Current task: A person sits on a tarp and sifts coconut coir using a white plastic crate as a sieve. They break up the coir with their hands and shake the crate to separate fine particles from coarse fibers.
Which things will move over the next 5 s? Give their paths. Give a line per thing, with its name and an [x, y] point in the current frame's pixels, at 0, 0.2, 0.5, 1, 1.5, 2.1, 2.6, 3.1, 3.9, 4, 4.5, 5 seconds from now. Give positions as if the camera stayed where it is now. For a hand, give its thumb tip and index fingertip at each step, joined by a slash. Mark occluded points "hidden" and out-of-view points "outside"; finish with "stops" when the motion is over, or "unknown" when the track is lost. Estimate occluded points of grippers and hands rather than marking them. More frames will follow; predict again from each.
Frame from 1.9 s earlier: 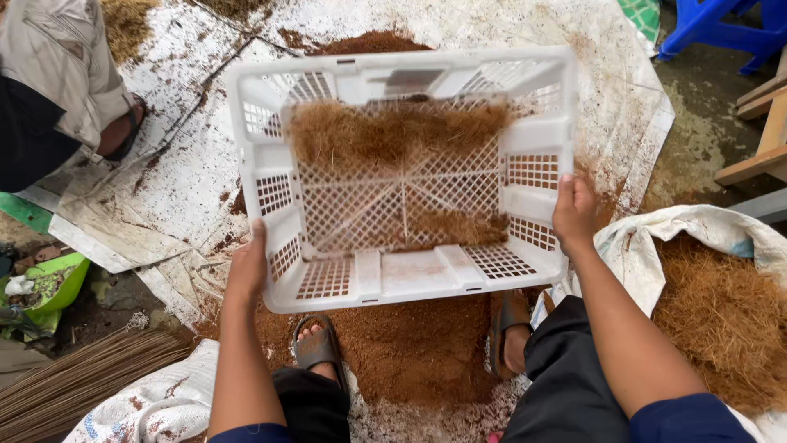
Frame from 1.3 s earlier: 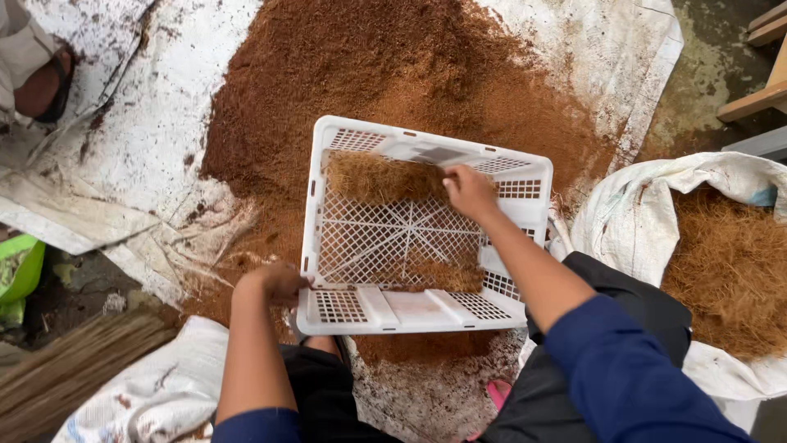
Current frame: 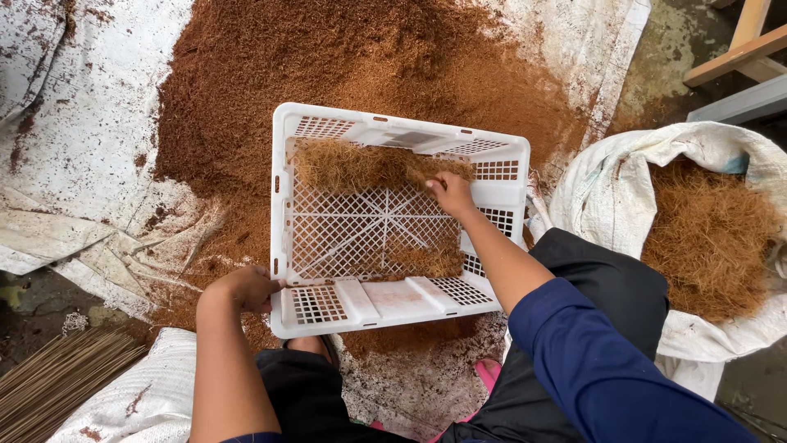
white plastic crate: [393, 218] [393, 220] [391, 219] [374, 208] [339, 197] [389, 147] [385, 145] [376, 131] [354, 187] [401, 170] [382, 150] [390, 141]
large wad of coarse coir fibers: [369, 166] [369, 168] [368, 168] [364, 170] [331, 144] [326, 110] [296, 44] [315, 105] [305, 171] [324, 148] [303, 91] [341, 108]
small tuft of coir fibers: [425, 260] [426, 261] [426, 260] [417, 271] [413, 253] [483, 200] [472, 194] [472, 181] [428, 229] [472, 209] [460, 195] [464, 182]
left hand: [286, 289]/[277, 296] [284, 290]/[278, 297] [285, 287]/[280, 294] [263, 259]/[258, 273] [103, 269]/[151, 305] [156, 252]/[203, 276] [169, 221]/[217, 252] [146, 240]/[193, 259] [138, 256]/[168, 299] [228, 262]/[258, 291] [171, 239]/[205, 260] [232, 227]/[233, 251]
right hand: [425, 183]/[430, 187] [429, 190]/[424, 186] [419, 202]/[441, 207] [495, 225]/[508, 214] [512, 171]/[502, 163] [609, 110]/[600, 94] [583, 109]/[575, 98] [602, 109]/[594, 92] [518, 149]/[511, 134] [579, 113]/[576, 91] [576, 133]/[583, 105] [592, 130]/[598, 103]

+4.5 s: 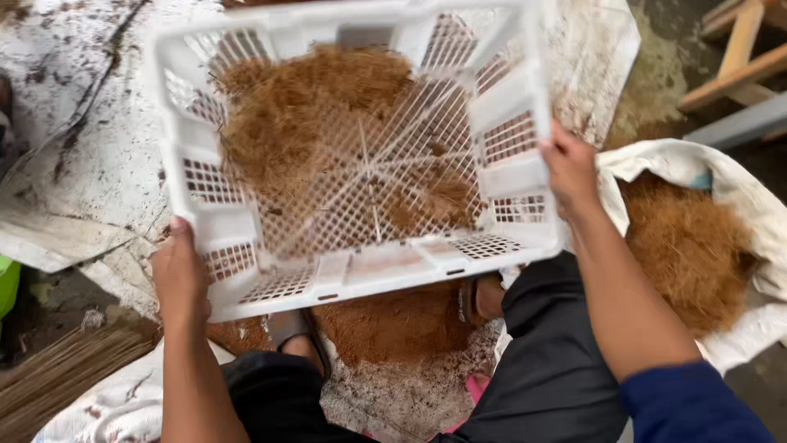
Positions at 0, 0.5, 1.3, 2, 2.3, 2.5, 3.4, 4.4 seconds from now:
white plastic crate: [364, 160] [370, 152] [371, 218] stops
large wad of coarse coir fibers: [295, 108] [328, 123] [338, 194] [331, 192] stops
small tuft of coir fibers: [433, 201] [436, 189] [414, 245] [439, 240] [441, 235] [440, 235] [439, 226] [437, 247]
left hand: [177, 229]/[207, 252] [230, 222]/[231, 245] [266, 246]/[262, 288] [278, 238]/[281, 294] [279, 240]/[282, 295] [279, 238]/[282, 293] [280, 239]/[285, 293] [280, 241]/[282, 285]
right hand: [544, 149]/[550, 124] [557, 146]/[562, 122] [428, 237]/[436, 205] [436, 212]/[439, 220] [438, 212]/[442, 205] [440, 219]/[445, 215] [449, 213]/[450, 224] [441, 277]/[453, 276]

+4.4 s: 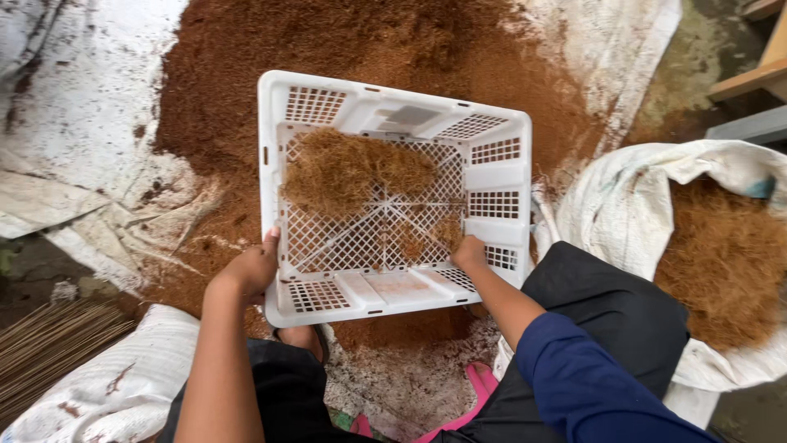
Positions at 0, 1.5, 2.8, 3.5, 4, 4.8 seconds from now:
white plastic crate: [389, 203] [371, 170] [385, 121] [392, 133] [388, 100] [381, 121]
large wad of coarse coir fibers: [348, 171] [355, 146] [390, 124] [409, 201] [407, 149] [381, 110]
small tuft of coir fibers: [448, 231] [463, 203] hidden hidden hidden hidden
left hand: [288, 231]/[287, 277] [143, 211]/[186, 261] [158, 206]/[198, 260] [163, 209]/[207, 257] [134, 213]/[192, 260] [159, 212]/[205, 251]
right hand: [450, 264]/[462, 263] [549, 178]/[548, 183] [602, 121]/[590, 149] [602, 119]/[591, 145] [628, 114]/[612, 136] [584, 134]/[577, 156]

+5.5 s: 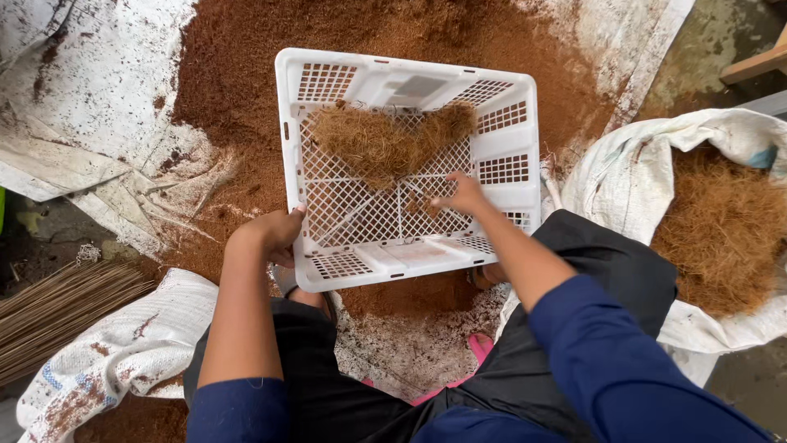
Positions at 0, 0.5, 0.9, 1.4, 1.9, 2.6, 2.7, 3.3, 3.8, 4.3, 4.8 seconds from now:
white plastic crate: [403, 172] [400, 170] [399, 170] [398, 164] [405, 164] [405, 163] [406, 166] [427, 144] [441, 142] [416, 161] [400, 176]
large wad of coarse coir fibers: [387, 140] [385, 135] [388, 141] [374, 143] [339, 176] [426, 179] [432, 176] [786, 154] [706, 217] hidden hidden
left hand: [306, 209]/[293, 242] [312, 211]/[304, 245] [309, 212]/[302, 244] [317, 214]/[308, 250] [313, 219]/[312, 251] [317, 205]/[313, 237] [317, 205]/[311, 235] [324, 130]/[303, 174] [329, 132]/[309, 165] [309, 204]/[303, 203] [287, 206]/[270, 205]
right hand: [431, 208]/[446, 186] [408, 193]/[411, 190] [444, 137]/[439, 145] [411, 119]/[443, 122] [333, 191]/[323, 161] [423, 185]/[425, 180] [440, 168]/[438, 168] [748, 165]/outside [661, 214]/[671, 208] [748, 201]/[773, 189] outside

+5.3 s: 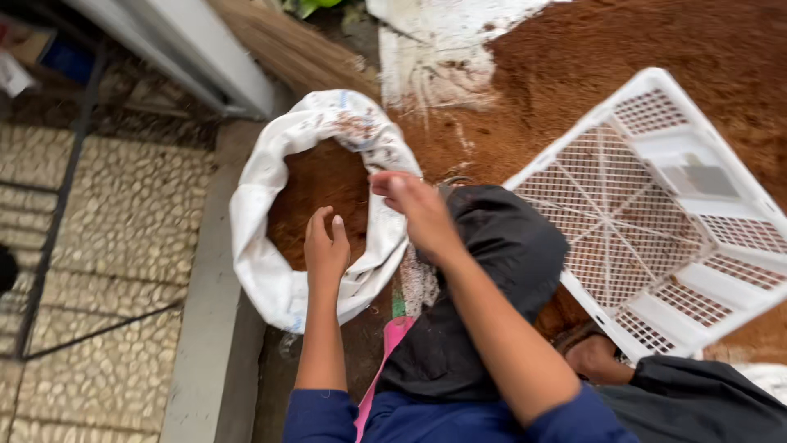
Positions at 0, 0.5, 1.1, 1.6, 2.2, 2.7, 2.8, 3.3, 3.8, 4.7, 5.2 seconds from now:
dense clump of unsifted coir: hidden hidden [351, 216] [362, 216] [354, 220] [328, 215] [321, 218] [329, 222] [317, 199] [459, 111] outside
left hand: [336, 225]/[330, 215] [329, 163]/[313, 153] [340, 176]/[321, 172] [383, 185]/[347, 168] [391, 185]/[367, 173] [334, 229]/[307, 201] [319, 210]/[301, 206] [321, 211]/[303, 210] [317, 186]/[291, 177] [501, 110]/[463, 58] outside
right hand: [397, 186]/[378, 184] [386, 193]/[395, 200] [351, 201]/[368, 192] [378, 181]/[389, 204] [364, 175]/[380, 196] [329, 189]/[355, 194] [326, 197]/[341, 200] [334, 209]/[371, 213] [331, 193]/[346, 193] [484, 123]/[454, 108] outside

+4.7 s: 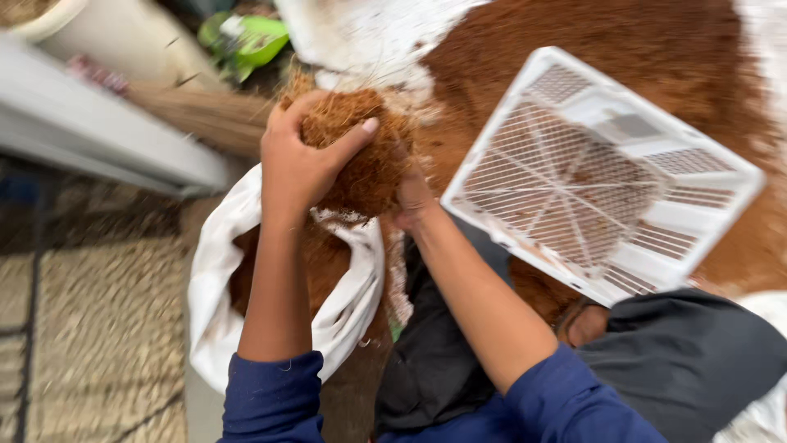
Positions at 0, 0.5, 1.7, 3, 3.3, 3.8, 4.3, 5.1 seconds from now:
dense clump of unsifted coir: [354, 148] [669, 152] [659, 122] [631, 131] [648, 127] [642, 137] [654, 134] [652, 128]
left hand: [377, 140]/[332, 107] [696, 169]/[676, 107] [652, 80]/[643, 86] [637, 130]/[617, 111] [638, 140]/[621, 113] [627, 169]/[625, 142] [647, 153]/[631, 119] [640, 150]/[630, 109]
right hand: [384, 149]/[359, 143] [679, 150]/[691, 135] [659, 180]/[665, 150] [635, 179]/[624, 178] [623, 170]/[628, 156] [634, 184]/[646, 170] [736, 119]/[675, 123] [696, 126]/[678, 121]

